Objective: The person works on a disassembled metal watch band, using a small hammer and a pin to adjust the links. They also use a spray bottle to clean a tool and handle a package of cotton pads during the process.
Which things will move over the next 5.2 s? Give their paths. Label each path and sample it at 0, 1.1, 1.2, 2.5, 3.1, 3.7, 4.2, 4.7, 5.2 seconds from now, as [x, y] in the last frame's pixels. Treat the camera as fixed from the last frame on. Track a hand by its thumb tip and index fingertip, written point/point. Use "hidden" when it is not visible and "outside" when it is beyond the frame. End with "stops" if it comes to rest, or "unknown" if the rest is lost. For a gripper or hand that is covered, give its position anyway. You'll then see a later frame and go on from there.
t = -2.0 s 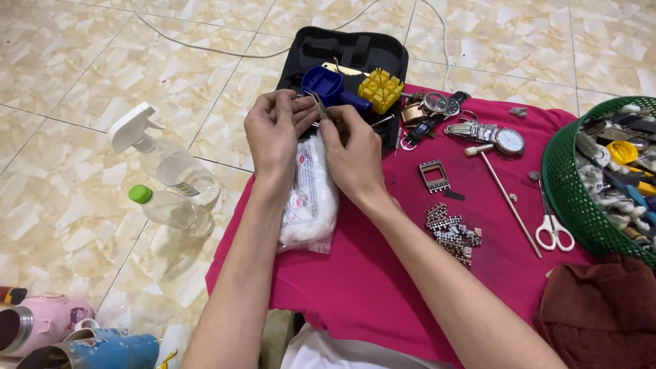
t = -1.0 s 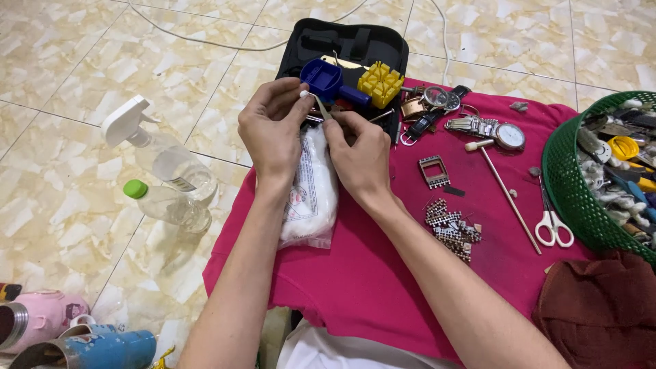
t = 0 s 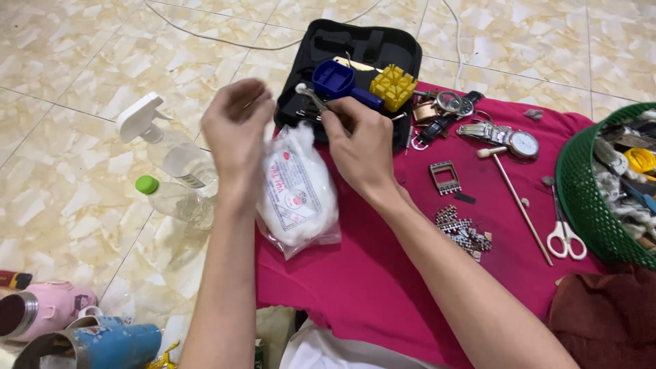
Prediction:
metal tweezers with cotton tip: [319, 103] [305, 102] [308, 101] [259, 118] [261, 112] [293, 113] [293, 112] [290, 116] [290, 116]
plastic bag of white cotton: [297, 192] [292, 213] [307, 224] stops
clear spray bottle with white trigger: [176, 153] [176, 153] [176, 153] [170, 137] [195, 141] [251, 127] [258, 127] stops
left hand: [273, 105]/[255, 79] [276, 110]/[280, 105] [286, 104]/[291, 100] [198, 125]/[129, 134] [192, 124]/[141, 112] [259, 121]/[225, 89] [257, 126]/[237, 84] [278, 127]/[232, 87] [279, 125]/[235, 82]
right hand: [328, 115]/[322, 108] [318, 120]/[309, 113] [320, 119]/[312, 110] [270, 125]/[262, 120] [271, 122]/[265, 116] [306, 119]/[298, 113] [305, 120]/[296, 113] stops

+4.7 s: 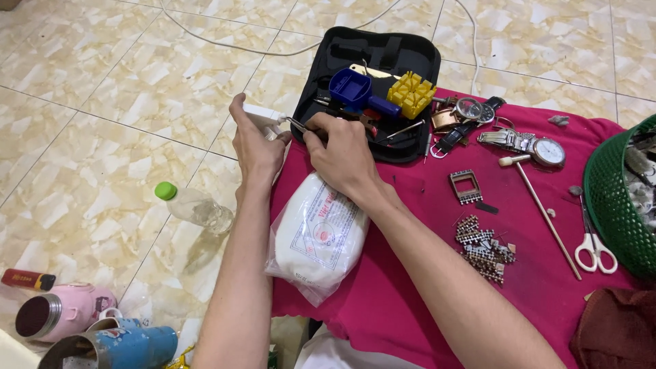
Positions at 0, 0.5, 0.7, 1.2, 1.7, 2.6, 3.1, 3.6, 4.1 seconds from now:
metal tweezers with cotton tip: [299, 125] [300, 125] [300, 126] [302, 126] [303, 126] [303, 124] [303, 124] [314, 115] [393, 117]
left hand: [287, 135]/[243, 96] [289, 133]/[245, 92] [289, 133]/[246, 93] [289, 133]/[248, 94] [286, 133]/[251, 94] [285, 134]/[245, 95] [286, 132]/[240, 100] [272, 137]/[236, 94] [372, 119]/[372, 117]
right hand: [312, 132]/[303, 126] [310, 132]/[303, 127] [311, 132]/[304, 127] [312, 133]/[305, 128] [314, 134]/[306, 129] [314, 133]/[306, 127] [315, 132]/[307, 125] [324, 129]/[315, 123] [402, 127]/[396, 122]

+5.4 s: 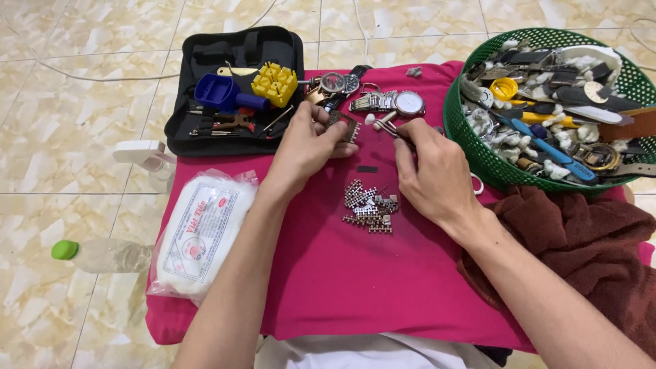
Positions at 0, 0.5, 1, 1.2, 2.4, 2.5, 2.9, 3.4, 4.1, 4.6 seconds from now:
metal tweezers with cotton tip: [395, 133] [383, 137] [383, 136] [375, 145] [373, 149] [378, 140] [376, 147] [392, 116] [397, 103] [398, 115]
left hand: [343, 124]/[331, 119] [349, 112]/[357, 103] [352, 119]/[360, 110] [352, 117]/[359, 108] [354, 121]/[364, 112] [355, 122]/[367, 113] [355, 123]/[365, 113] [355, 114]/[366, 109] [354, 116]/[357, 105] [355, 116]/[360, 108]
right hand: [399, 140]/[396, 134] [394, 147]/[395, 142] [396, 146]/[396, 144] [387, 154]/[390, 150] [385, 157]/[388, 152] [393, 150]/[394, 145] [389, 157]/[392, 151] [405, 124]/[407, 118] [410, 112]/[406, 104] [403, 123]/[411, 103]

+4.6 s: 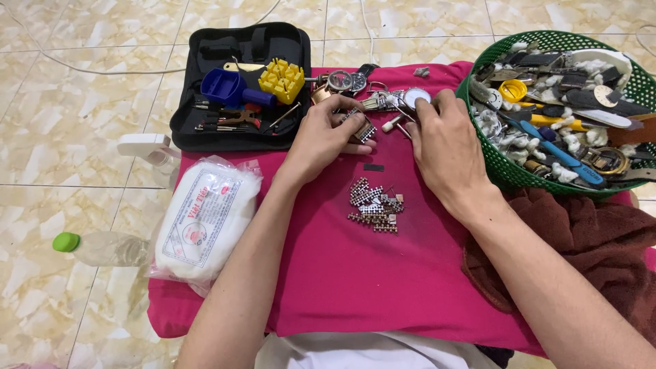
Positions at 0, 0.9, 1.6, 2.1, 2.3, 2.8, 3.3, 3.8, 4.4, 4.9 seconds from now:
small watchmaker's hammer: [405, 133] [439, 101] [435, 100] [442, 112] stops
small black strip: [373, 167] [373, 167] [373, 167] [378, 156] [386, 136] [384, 129] [385, 128] [376, 136] [380, 131] [382, 129]
left hand: [361, 116]/[366, 107] [361, 118]/[361, 110] [363, 107]/[358, 94] [364, 118]/[356, 103] [367, 120]/[363, 104] [374, 125]/[375, 114] [374, 124]/[377, 115] [374, 125]/[378, 119] stops
right hand: [409, 124]/[417, 103] [444, 129]/[434, 116] [429, 127]/[415, 116] [385, 158]/[381, 151] [387, 139]/[386, 133] [389, 133]/[388, 124] [389, 128]/[388, 133] [376, 139]/[384, 152] [381, 132]/[387, 146] [383, 131]/[390, 148]

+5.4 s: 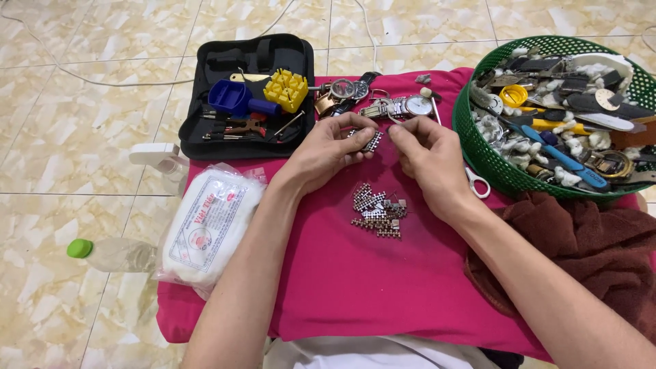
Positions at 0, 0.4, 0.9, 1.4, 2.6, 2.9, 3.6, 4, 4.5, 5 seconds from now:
small black strip: [391, 128] [391, 129] [382, 131] [379, 137] stops
right hand: [394, 132]/[390, 137] [397, 131]/[387, 124] [388, 135]/[386, 121] [383, 142]/[386, 134] [384, 140]/[390, 131] [380, 144]/[386, 135] [385, 137]/[392, 128] stops

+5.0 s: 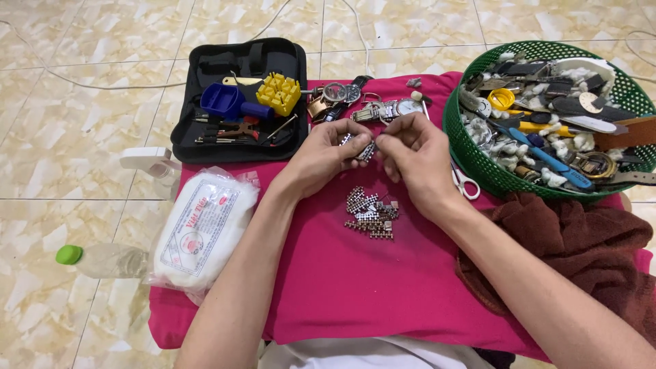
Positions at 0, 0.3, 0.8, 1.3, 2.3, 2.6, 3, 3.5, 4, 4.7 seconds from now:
left hand: [366, 136]/[370, 135] [367, 137]/[371, 134] [366, 137]/[371, 136] [366, 136]/[370, 133] [365, 137]/[370, 135] [367, 137]/[371, 135] [366, 137]/[370, 135] [366, 138]/[371, 135] [363, 136]/[367, 133] [367, 130]/[370, 122]
right hand: [381, 140]/[388, 131] [374, 149]/[378, 140] [375, 150]/[380, 140] [374, 149]/[378, 140] [377, 145]/[383, 136] [378, 145]/[382, 135] [377, 145]/[380, 137] [380, 143]/[383, 133] stops

